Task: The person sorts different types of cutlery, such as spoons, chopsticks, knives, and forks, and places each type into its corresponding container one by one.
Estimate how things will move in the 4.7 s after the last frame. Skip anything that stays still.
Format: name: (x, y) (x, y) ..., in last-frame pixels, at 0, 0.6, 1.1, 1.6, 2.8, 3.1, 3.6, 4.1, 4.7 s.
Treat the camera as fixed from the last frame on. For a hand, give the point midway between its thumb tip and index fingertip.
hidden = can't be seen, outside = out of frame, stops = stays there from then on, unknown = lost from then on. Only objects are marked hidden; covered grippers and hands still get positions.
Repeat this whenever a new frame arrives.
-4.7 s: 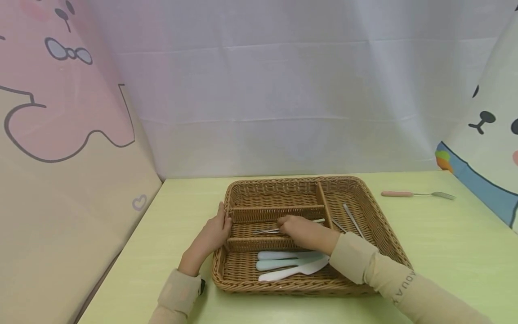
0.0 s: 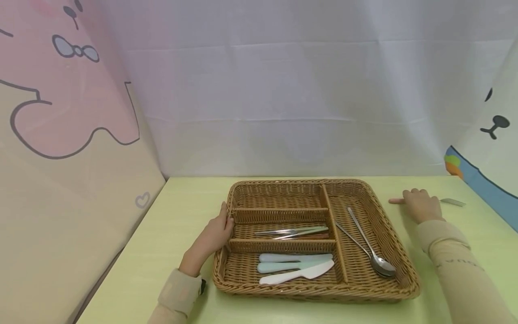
pink-handled fork: (427, 201) (429, 203) (435, 204) (428, 192) (369, 178) (349, 178) (325, 186) (306, 194) (299, 201)
right hand: (407, 199) (408, 203) (409, 199) (401, 190) (345, 178) (329, 181) (305, 187) (289, 199) (283, 201)

